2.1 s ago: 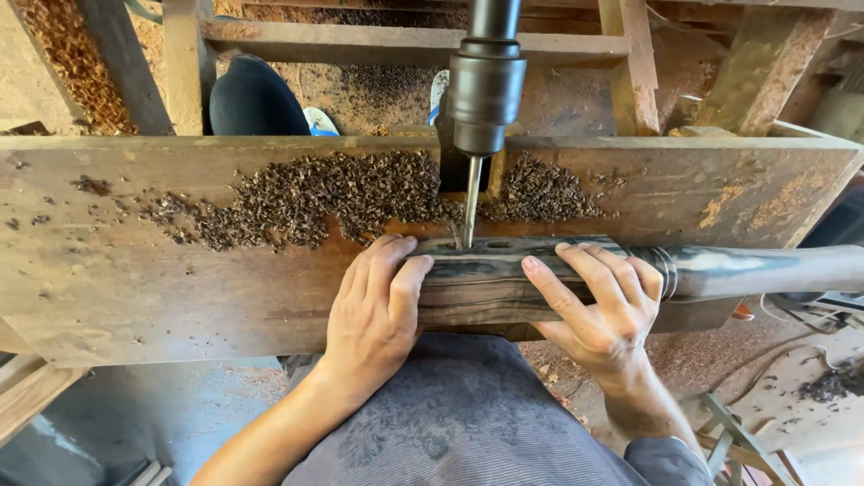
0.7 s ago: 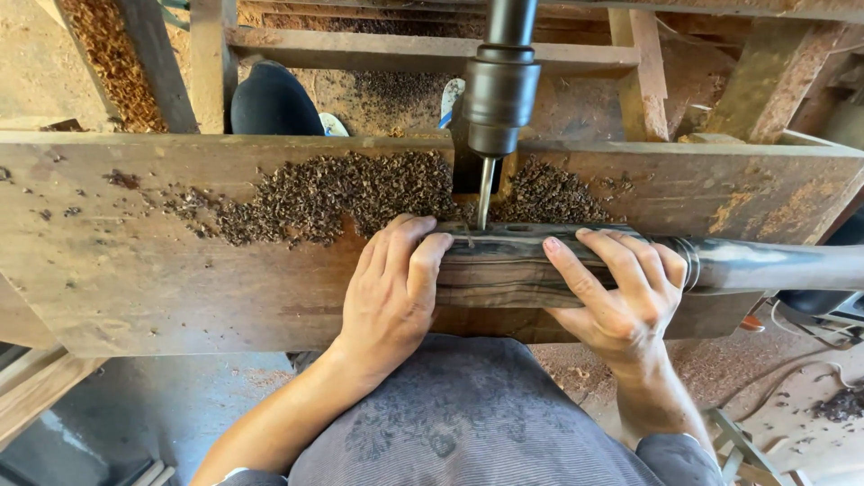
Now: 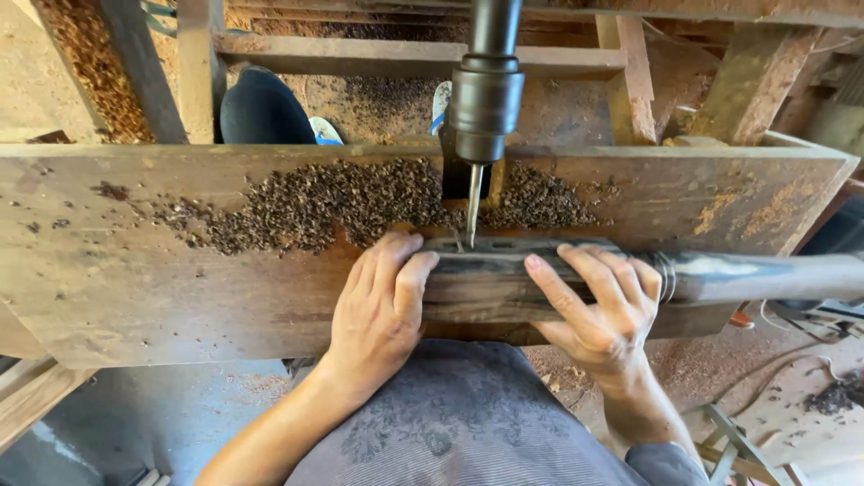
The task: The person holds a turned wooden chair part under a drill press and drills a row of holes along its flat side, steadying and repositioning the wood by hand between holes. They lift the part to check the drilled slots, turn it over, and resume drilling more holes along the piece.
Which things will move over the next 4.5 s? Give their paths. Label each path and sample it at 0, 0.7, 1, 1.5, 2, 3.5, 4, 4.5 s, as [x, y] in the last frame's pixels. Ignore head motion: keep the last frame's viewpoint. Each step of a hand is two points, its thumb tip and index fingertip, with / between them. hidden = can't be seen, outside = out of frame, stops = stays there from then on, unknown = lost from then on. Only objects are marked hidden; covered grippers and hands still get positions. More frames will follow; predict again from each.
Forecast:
right hand: [535, 307]/[533, 260] [536, 297]/[537, 253] [538, 302]/[535, 258] [526, 296]/[529, 252] [523, 286]/[534, 251] [541, 301]/[539, 258] [548, 301]/[544, 254] [550, 308]/[539, 263]

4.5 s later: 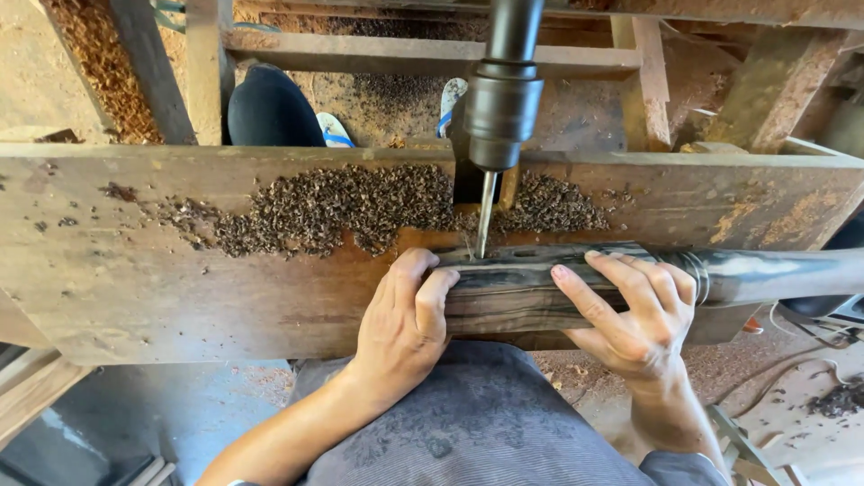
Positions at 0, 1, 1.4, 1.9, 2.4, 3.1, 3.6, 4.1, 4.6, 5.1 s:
dark turned wooden chair leg: [661, 281] [668, 270] [674, 271] [680, 269] [645, 335] [654, 384] [653, 379] [672, 338] [649, 299] [645, 295]
left hand: [436, 296]/[446, 268] [427, 283]/[444, 246] [428, 285]/[448, 249] [449, 281]/[464, 248] [466, 375]/[433, 319] [450, 371]/[473, 356] [443, 372]/[469, 357] [438, 342]/[464, 297] [441, 318]/[458, 284] [437, 312]/[457, 278]
right hand: [570, 316]/[561, 272] [551, 300]/[559, 253] [558, 301]/[563, 253] [578, 292]/[581, 253] [538, 342]/[545, 339] [538, 376]/[591, 383] [558, 374]/[609, 327] [548, 337]/[570, 302] [557, 328]/[558, 285] [554, 313]/[557, 280]

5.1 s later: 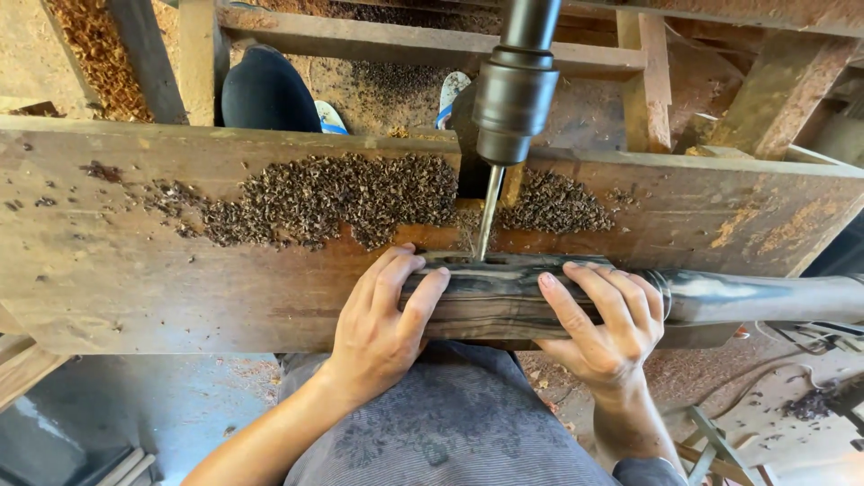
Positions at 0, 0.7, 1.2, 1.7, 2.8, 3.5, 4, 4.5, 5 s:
dark turned wooden chair leg: [635, 297] [640, 294] [641, 293] [644, 295] [652, 292] [644, 294] [630, 302] stops
right hand: [541, 311]/[545, 277] [543, 313]/[546, 276] [547, 314]/[547, 274] [546, 305]/[550, 270] [552, 299]/[557, 263] [545, 309]/[549, 266] [534, 316]/[540, 279] stops

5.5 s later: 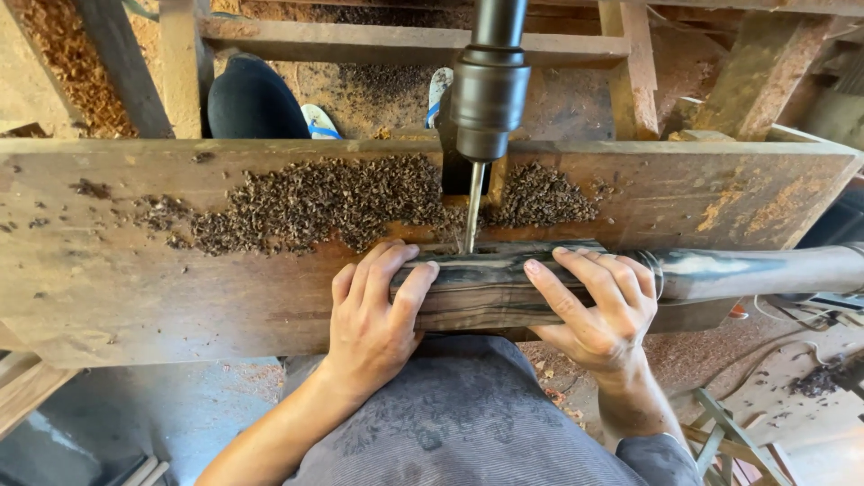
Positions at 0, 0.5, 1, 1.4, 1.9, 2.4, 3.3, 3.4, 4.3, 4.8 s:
right hand: [535, 314]/[534, 267] [529, 314]/[531, 267] [530, 312]/[529, 268] [533, 308]/[526, 263] [532, 309]/[531, 265] [531, 309]/[530, 266] [530, 305]/[530, 263] [530, 305]/[532, 262] [533, 298]/[534, 256] [540, 291]/[538, 248]

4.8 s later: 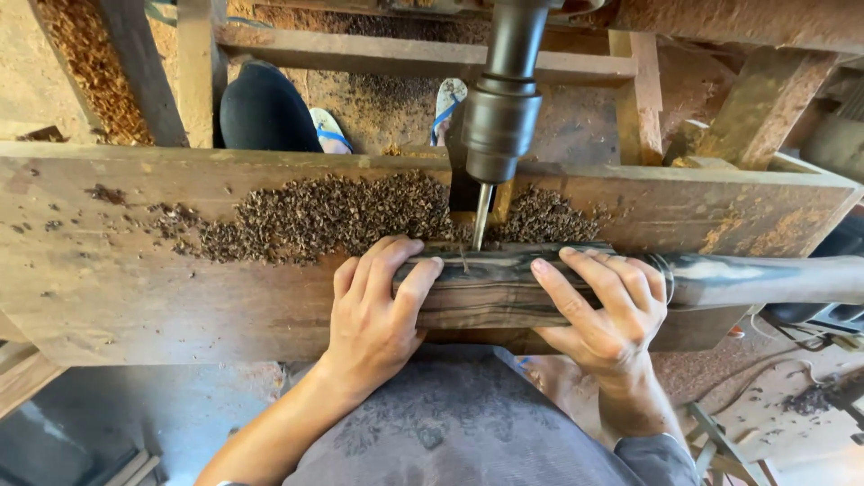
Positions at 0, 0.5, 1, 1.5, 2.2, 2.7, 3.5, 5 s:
dark turned wooden chair leg: [632, 282] [636, 293] [642, 297] [607, 377] [601, 394] [601, 393] [642, 345] [537, 276]
left hand: [420, 303]/[433, 260] [418, 300]/[436, 259] [421, 305]/[439, 260] [440, 417]/[451, 345] [431, 428]/[467, 360] [442, 429]/[473, 387] [424, 330]/[439, 302] [176, 171]/[229, 167]
right hand: [542, 303]/[542, 261] [536, 306]/[543, 268] [535, 303]/[547, 268] [514, 379]/[511, 374] [501, 383]/[496, 386] [502, 382]/[496, 381] [512, 343]/[533, 309] [556, 408]/[559, 391]

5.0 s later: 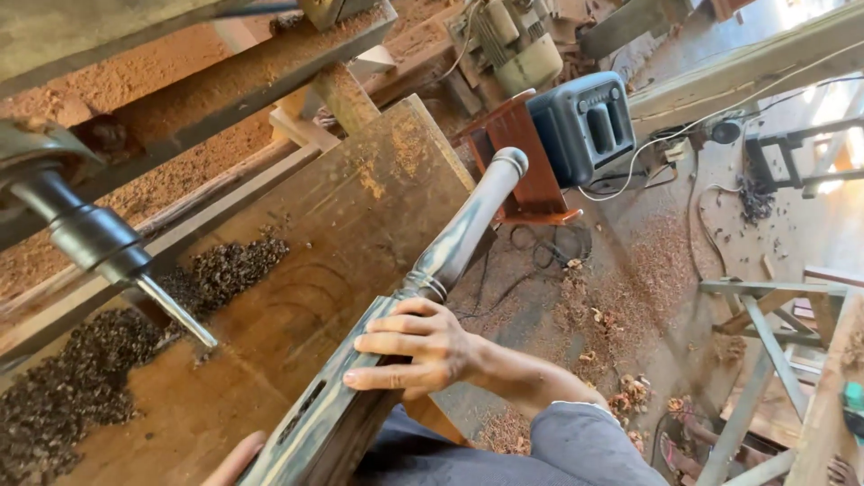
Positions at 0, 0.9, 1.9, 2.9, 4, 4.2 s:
dark turned wooden chair leg: [405, 313] [459, 247] [432, 267] [428, 263] [432, 252] [429, 255]
left hand: outside/[139, 447] [331, 433]/[307, 417] unknown
right hand: [385, 392]/[353, 378] [421, 285]/[436, 216] [378, 344]/[345, 312] [345, 369]/[326, 310] [357, 314]/[385, 305] [356, 319]/[373, 308]

